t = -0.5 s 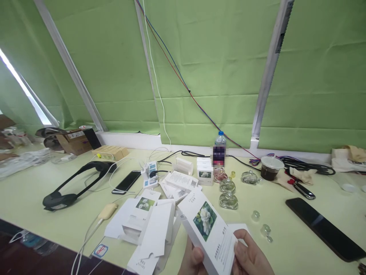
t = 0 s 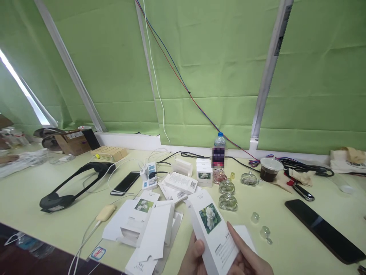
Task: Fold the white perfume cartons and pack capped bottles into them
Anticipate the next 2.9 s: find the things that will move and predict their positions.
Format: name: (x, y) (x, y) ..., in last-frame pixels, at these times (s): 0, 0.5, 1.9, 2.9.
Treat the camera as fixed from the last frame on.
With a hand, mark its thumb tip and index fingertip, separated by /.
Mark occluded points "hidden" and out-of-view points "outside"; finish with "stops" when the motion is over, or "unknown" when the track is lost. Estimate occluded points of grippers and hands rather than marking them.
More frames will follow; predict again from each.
white perfume carton with flower print: (213, 231) (216, 231) (228, 242) (218, 249)
left hand: (200, 241)/(218, 218) (199, 224)/(230, 231) (219, 257)/(218, 232) (209, 259)/(211, 247)

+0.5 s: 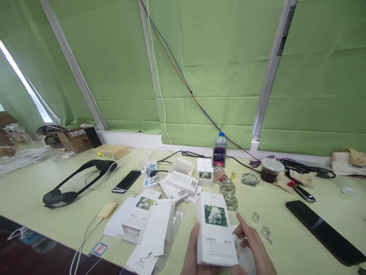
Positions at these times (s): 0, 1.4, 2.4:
white perfume carton with flower print: (216, 229) (228, 240) (218, 247)
left hand: (200, 222)/(230, 229) (219, 254)/(219, 230) (209, 256)/(211, 245)

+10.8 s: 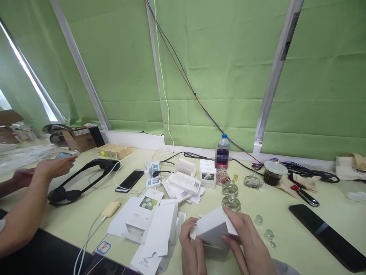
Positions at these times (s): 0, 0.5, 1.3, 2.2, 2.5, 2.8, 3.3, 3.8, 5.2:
white perfume carton with flower print: (214, 254) (216, 258) (217, 255) (220, 252) (218, 248) (219, 246) (222, 247) (223, 247) (235, 264)
plain white cardboard insert: (216, 228) (219, 230) (221, 228) (220, 236) hidden hidden hidden hidden hidden
left hand: (195, 236)/(195, 226) (197, 238)/(202, 229) (201, 234)/(210, 230) (220, 250)/(210, 224) (219, 252)/(208, 228) (217, 254)/(215, 246) (212, 253)/(217, 244) (212, 255)/(204, 230) (216, 258)/(220, 242)
right hand: (230, 232)/(222, 209) (228, 236)/(217, 213) (230, 227)/(216, 206) (234, 231)/(230, 240) (230, 230)/(226, 237) (229, 228)/(228, 236) (225, 221)/(225, 232) (227, 225)/(224, 231) (259, 255)/(252, 256)

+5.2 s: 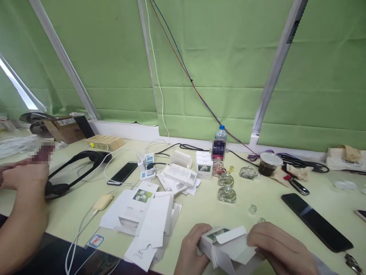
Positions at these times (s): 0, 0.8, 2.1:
white perfume carton with flower print: (228, 248) (220, 233) (214, 223)
left hand: (210, 247)/(214, 231) (214, 249)/(214, 228) (216, 235)/(215, 218)
right hand: (255, 247)/(248, 248) (231, 223)/(225, 225) (224, 212)/(226, 193)

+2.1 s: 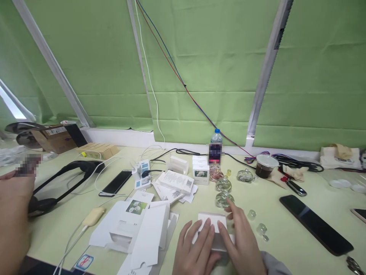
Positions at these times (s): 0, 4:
left hand: (216, 249)/(214, 229) (220, 244)/(196, 213)

